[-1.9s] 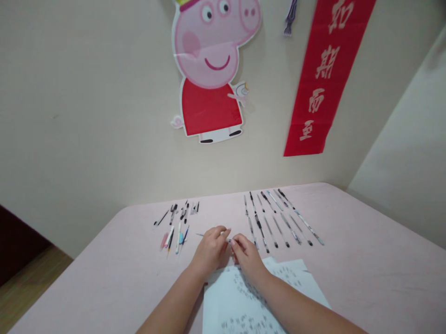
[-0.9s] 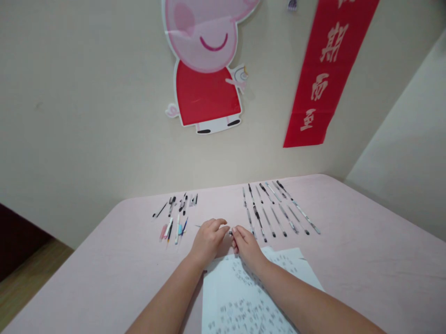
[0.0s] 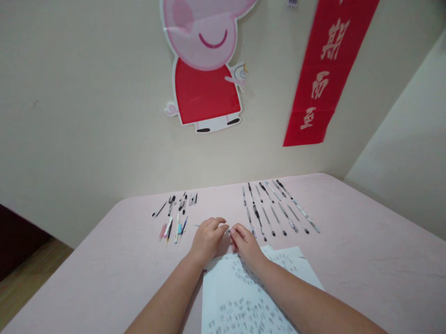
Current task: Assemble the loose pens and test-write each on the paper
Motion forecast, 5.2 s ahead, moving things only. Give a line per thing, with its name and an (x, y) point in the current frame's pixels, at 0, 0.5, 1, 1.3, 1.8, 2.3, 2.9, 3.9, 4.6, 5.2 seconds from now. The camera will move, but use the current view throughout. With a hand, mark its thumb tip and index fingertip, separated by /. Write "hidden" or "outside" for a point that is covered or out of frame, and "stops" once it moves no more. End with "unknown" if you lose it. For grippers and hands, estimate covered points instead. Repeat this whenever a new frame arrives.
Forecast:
clear pen with black end plug: (213, 229) (213, 229) (214, 228) (216, 227) (216, 228) (217, 225) (233, 234) (240, 236) (245, 254) (244, 255)
left hand: (222, 231)/(229, 228) (222, 231)/(229, 228) (222, 231)/(230, 227) (224, 231)/(230, 224) (226, 231)/(230, 227) (223, 230)/(228, 224) (234, 239)/(240, 232) (218, 274)/(225, 279) (218, 274)/(224, 280) unknown
right hand: (230, 228)/(232, 238) (229, 230)/(232, 239) (230, 229)/(232, 239) (233, 226)/(235, 237) (233, 226)/(235, 239) (234, 226)/(232, 234) (231, 238)/(225, 231) (228, 239)/(228, 242) (237, 265)/(232, 267) (235, 265)/(231, 268)

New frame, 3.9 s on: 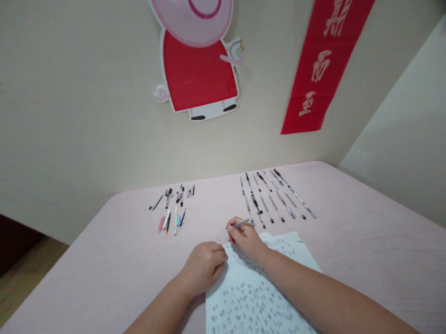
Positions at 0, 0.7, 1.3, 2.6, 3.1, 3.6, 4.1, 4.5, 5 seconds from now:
clear pen with black end plug: (240, 225) (245, 242) (244, 242) (244, 243) (243, 242) (249, 231) (257, 229) (252, 228) (252, 236)
right hand: (228, 228)/(228, 231) (237, 253)/(233, 255) (236, 252)/(232, 255) (237, 252)/(233, 255) (238, 252)/(235, 255) (236, 239)/(237, 242) (239, 231)/(238, 234) (241, 237)/(240, 239) (237, 230)/(230, 232)

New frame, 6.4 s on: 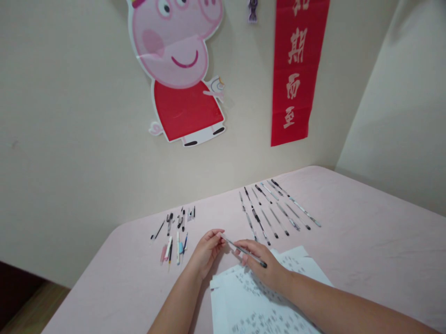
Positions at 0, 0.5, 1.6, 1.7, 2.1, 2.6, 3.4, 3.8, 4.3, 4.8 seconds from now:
clear pen with black end plug: (245, 251) (245, 251) (247, 260) (247, 259) (237, 249) (232, 249) (233, 240) (231, 214) (232, 206) (233, 206)
clear pen cap: (221, 235) (225, 238) (227, 242) (227, 242) (222, 236) (224, 233) (228, 230) (229, 208) (230, 200) (231, 200)
left hand: (223, 233)/(223, 232) (225, 234)/(225, 235) (226, 239)/(227, 235) (226, 239)/(227, 235) (221, 232)/(221, 230) (221, 232)/(216, 224) (228, 254)/(231, 252) (225, 260)/(229, 262) stops
right hand: (242, 254)/(234, 247) (242, 255)/(232, 249) (246, 264)/(232, 251) (246, 265)/(231, 251) (242, 259)/(231, 251) (238, 262)/(232, 260) (239, 249)/(230, 245) (233, 222)/(233, 224) (235, 215)/(235, 217) (229, 247)/(226, 247)

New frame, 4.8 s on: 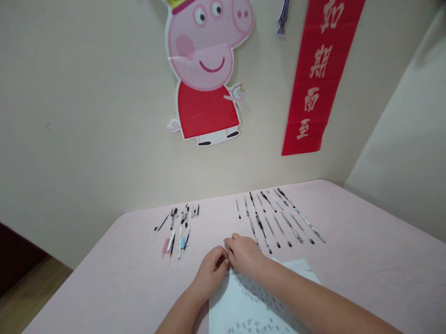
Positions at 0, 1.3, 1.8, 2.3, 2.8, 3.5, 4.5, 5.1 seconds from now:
white pen barrel: (180, 242) (183, 236) (194, 238) (194, 241) (190, 248) (192, 244) (202, 239) (202, 241)
blue ink refill: (187, 238) (190, 236) (204, 240) (206, 244) (224, 245) (229, 242) (242, 226) (239, 227)
left hand: (226, 262)/(228, 265) (189, 249)/(195, 249) (198, 252)/(204, 252) (197, 252)/(203, 251) (216, 255)/(219, 250) (189, 246)/(191, 244) (198, 244)/(204, 240) (197, 246)/(205, 241)
right hand: (231, 249)/(228, 248) (235, 261)/(226, 258) (234, 260)/(226, 257) (233, 259)/(225, 256) (232, 261)/(219, 241) (235, 255)/(223, 239) (244, 244)/(242, 220) (243, 243)/(240, 221)

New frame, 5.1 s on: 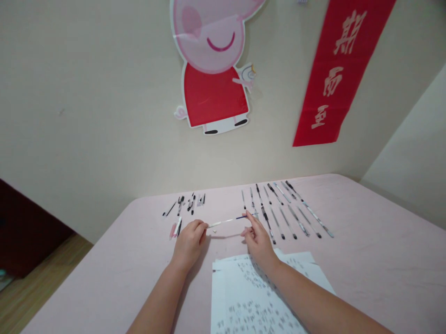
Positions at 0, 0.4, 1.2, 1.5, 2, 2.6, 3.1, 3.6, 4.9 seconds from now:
white pen barrel: (207, 227) (206, 228) (215, 232) (211, 225) (215, 229) (216, 229) (219, 230) hidden (225, 235)
blue ink refill: (244, 216) (243, 218) (226, 228) (216, 221) (219, 227) (219, 223) (219, 223) hidden hidden
small white pen tip cone: (215, 231) (215, 231) (215, 231) (215, 231) (220, 231) (226, 231) (230, 236) (236, 231) (239, 233)
left hand: (202, 232)/(209, 228) (201, 232)/(208, 231) (212, 237)/(219, 234) (208, 233)/(213, 230) (212, 234)/(216, 231) (224, 233)/(224, 230) (234, 234)/(229, 233) unknown
right hand: (247, 232)/(245, 211) (246, 235)/(241, 213) (235, 250)/(223, 226) (235, 248)/(222, 231) (233, 247)/(222, 238) (234, 244)/(225, 233) (233, 242)/(228, 240) (238, 232)/(235, 234) (237, 235)/(236, 235)

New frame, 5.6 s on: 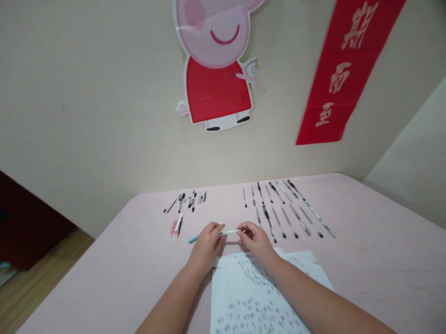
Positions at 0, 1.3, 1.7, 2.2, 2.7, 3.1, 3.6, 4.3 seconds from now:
left hand: (221, 236)/(227, 227) (217, 237)/(222, 238) (218, 236)/(223, 237) (217, 237)/(223, 237) (217, 239)/(223, 238) (216, 237)/(222, 237) (216, 237)/(223, 238) (229, 240)/(228, 240)
right hand: (238, 232)/(237, 232) (240, 230)/(242, 238) (239, 232)/(241, 236) (240, 230)/(242, 238) (238, 230)/(243, 241) (239, 231)/(241, 236) (238, 231)/(241, 237) (241, 226)/(236, 222)

